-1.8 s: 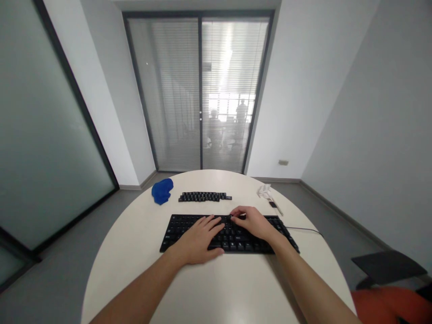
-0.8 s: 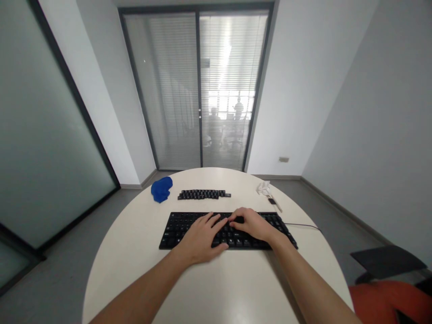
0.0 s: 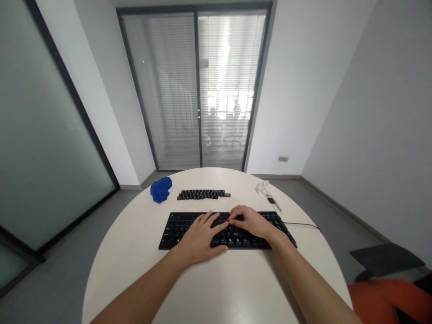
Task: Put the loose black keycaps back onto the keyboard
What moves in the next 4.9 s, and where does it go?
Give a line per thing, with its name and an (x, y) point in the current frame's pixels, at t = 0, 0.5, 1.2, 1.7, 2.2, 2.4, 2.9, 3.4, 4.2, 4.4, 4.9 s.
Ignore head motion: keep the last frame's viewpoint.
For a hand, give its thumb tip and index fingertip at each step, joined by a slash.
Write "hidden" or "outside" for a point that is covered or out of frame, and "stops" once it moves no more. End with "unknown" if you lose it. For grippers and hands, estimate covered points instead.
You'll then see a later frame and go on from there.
black keycap: (216, 197) (216, 197) (216, 197) (217, 196) (223, 201) (223, 209) (223, 219) (224, 221) stops
left hand: (225, 249)/(229, 223) (227, 249)/(229, 223) (215, 205)/(216, 202) (217, 198)/(217, 196) (222, 203)/(224, 201) (222, 211)/(225, 209) (222, 220)/(226, 218) (224, 222)/(227, 220) (225, 224)/(227, 222) (226, 224)/(227, 224) (226, 225)/(227, 228)

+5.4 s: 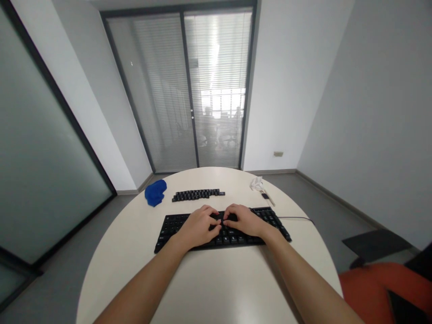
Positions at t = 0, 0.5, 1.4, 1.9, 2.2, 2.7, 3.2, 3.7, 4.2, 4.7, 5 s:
black keycap: (207, 197) (207, 197) (212, 197) (209, 217) (211, 220) (213, 221) (213, 222) (212, 222) (212, 223) (212, 223) hidden
left hand: (221, 226)/(221, 229) (216, 213)/(216, 213) (212, 200)/(213, 198) (210, 220)/(213, 216) (211, 222)/(215, 218) (213, 223)/(217, 222) (212, 227)/(217, 223) (210, 228)/(213, 230) (211, 226)/(212, 233) (211, 226)/(211, 232) (209, 222)/(212, 226)
right hand: (225, 223)/(225, 220) (225, 223)/(224, 221) (225, 222)/(224, 220) (224, 222)/(224, 221) (224, 222)/(224, 221) (224, 221)/(224, 221) (222, 223)/(220, 222) (217, 229)/(211, 226) (215, 230)/(212, 228) (214, 237)/(216, 228) (213, 252)/(213, 224)

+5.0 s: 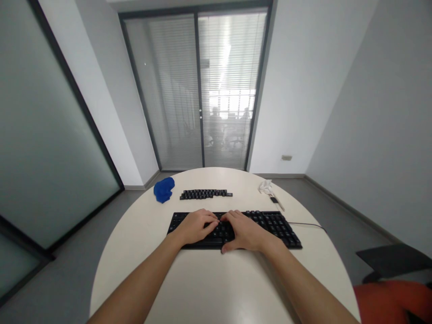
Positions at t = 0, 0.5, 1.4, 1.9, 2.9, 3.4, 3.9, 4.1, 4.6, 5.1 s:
black keyboard: (234, 230) (246, 232) (251, 234) (249, 230) stops
black keycap: (211, 196) (211, 196) (223, 203) (227, 214) (234, 219) (232, 218) (232, 221) (232, 221) (232, 224) (232, 224)
left hand: (218, 223)/(220, 226) (211, 198)/(213, 195) (222, 206)/(227, 202) (229, 216)/(230, 214) (231, 223)/(237, 217) (230, 222)/(234, 216) (224, 222)/(225, 216) (225, 224)/(226, 216) (226, 229)/(226, 219) (226, 229)/(226, 219)
right hand: (222, 253)/(221, 224) (240, 255)/(234, 225) (245, 257)/(237, 226) (236, 232)/(235, 222) (237, 221)/(235, 220) (234, 221)/(233, 221) (236, 222)/(231, 222) (236, 222)/(231, 222) (234, 224)/(232, 223) (233, 225)/(233, 225)

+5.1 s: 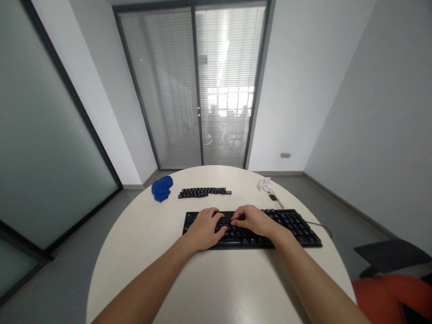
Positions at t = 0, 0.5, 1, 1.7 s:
left hand: (225, 228)/(225, 217) (225, 228)/(225, 217) (225, 227)/(225, 217) (206, 195)/(209, 193)
right hand: (233, 223)/(232, 223) (233, 223)/(233, 224) (233, 221)/(232, 223) (239, 215)/(237, 215)

